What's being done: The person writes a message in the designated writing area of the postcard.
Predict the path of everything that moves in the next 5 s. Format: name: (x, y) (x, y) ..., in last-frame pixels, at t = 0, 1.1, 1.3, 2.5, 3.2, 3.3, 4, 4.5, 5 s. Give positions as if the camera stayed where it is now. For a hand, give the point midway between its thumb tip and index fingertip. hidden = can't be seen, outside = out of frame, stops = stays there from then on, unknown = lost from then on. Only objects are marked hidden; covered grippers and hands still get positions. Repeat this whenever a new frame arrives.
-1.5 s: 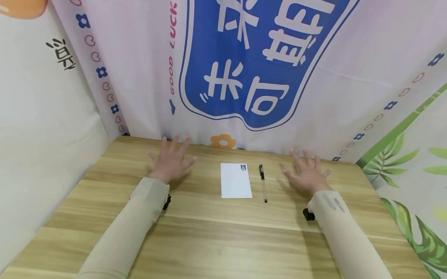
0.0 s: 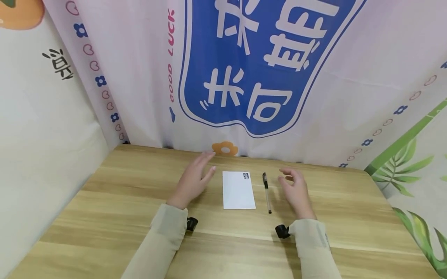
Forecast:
clear pen with black grip: (267, 194) (268, 192) (267, 193) (269, 193) (263, 189) (260, 187) (251, 189) (249, 189) (250, 185)
pen cap with black clip: (265, 178) (265, 177) (265, 177) (261, 177) (250, 174) (248, 173) (235, 178) stops
left hand: (209, 159) (222, 178) (223, 180) (227, 182) (228, 183) (228, 183) (227, 177) (225, 176) (223, 175)
right hand: (273, 172) (261, 189) (261, 189) (262, 192) (256, 188) (253, 188) (245, 190) stops

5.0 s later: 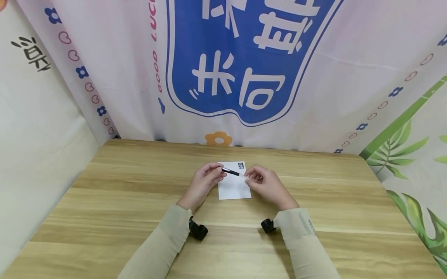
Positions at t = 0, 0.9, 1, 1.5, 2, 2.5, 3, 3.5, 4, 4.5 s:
clear pen with black grip: (244, 176) (246, 168) (247, 168) (253, 169) (255, 169) (253, 170) (251, 172) (251, 173) (256, 170) (272, 165)
pen cap with black clip: (226, 170) (226, 169) (227, 169) (231, 173) (233, 173) (232, 175) (229, 175) (229, 177) (225, 176) (216, 167)
left hand: (216, 167) (217, 168) (217, 169) (223, 173) (226, 174) (225, 176) (223, 178) (221, 181) (217, 180) (209, 172)
right hand: (239, 179) (242, 168) (242, 168) (238, 169) (238, 169) (236, 171) (235, 172) (234, 173) (240, 171) (256, 163)

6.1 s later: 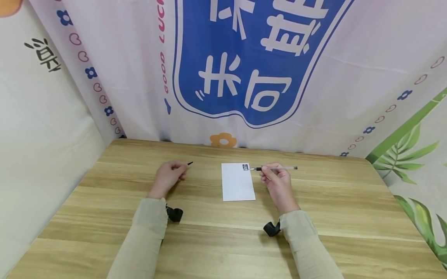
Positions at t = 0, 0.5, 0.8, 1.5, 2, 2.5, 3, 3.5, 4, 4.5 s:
clear pen with black grip: (274, 169) (273, 168) (271, 169) (271, 170) (271, 170) (271, 170) (270, 170) (267, 170) (256, 163) (249, 158)
pen cap with black clip: (188, 164) (185, 168) (185, 170) (185, 171) stops
left hand: (182, 167) (178, 169) (177, 171) (178, 171) (190, 167) (204, 171) (216, 182) unknown
right hand: (258, 166) (256, 166) (255, 167) (253, 168) (254, 168) (254, 168) (253, 169) (249, 168) (240, 163) (233, 159)

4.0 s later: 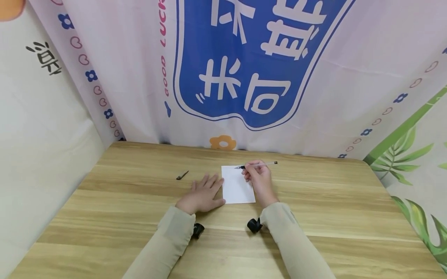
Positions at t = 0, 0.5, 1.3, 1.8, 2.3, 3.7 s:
clear pen with black grip: (256, 165) (249, 160) (244, 158) (242, 161) stops
right hand: (240, 165) (233, 161) (230, 159) (227, 162) stops

